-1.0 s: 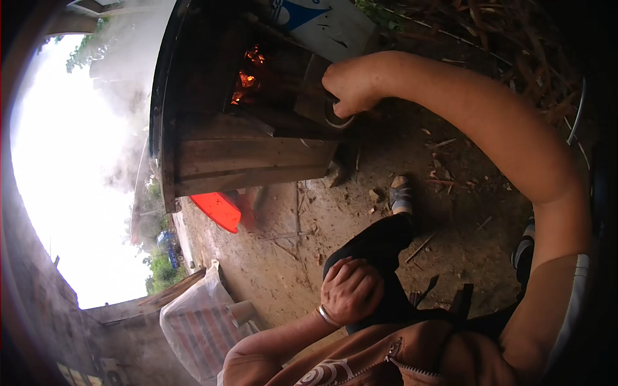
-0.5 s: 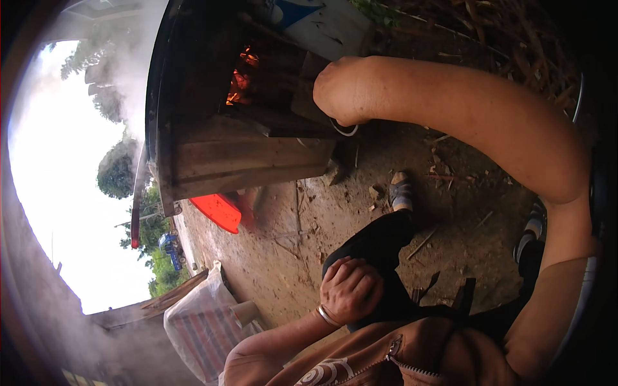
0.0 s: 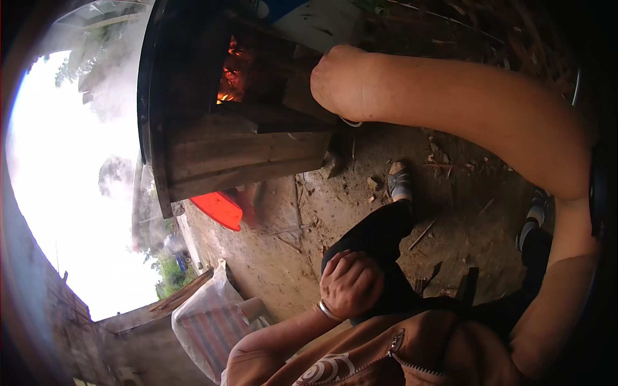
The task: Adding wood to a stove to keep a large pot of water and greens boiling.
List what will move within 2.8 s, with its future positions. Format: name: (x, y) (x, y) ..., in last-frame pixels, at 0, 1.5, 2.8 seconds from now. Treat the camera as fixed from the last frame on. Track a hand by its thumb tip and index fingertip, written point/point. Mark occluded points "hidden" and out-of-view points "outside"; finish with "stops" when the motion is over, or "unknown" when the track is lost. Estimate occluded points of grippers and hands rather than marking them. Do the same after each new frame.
metal fire tongs: (297, 70) (315, 122) (342, 208)
left hand: (376, 272)/(377, 271) (367, 275)/(363, 269) (324, 305)/(318, 296)
right hand: (356, 106)/(352, 98) (358, 153)/(357, 133) (314, 186)/(340, 177)

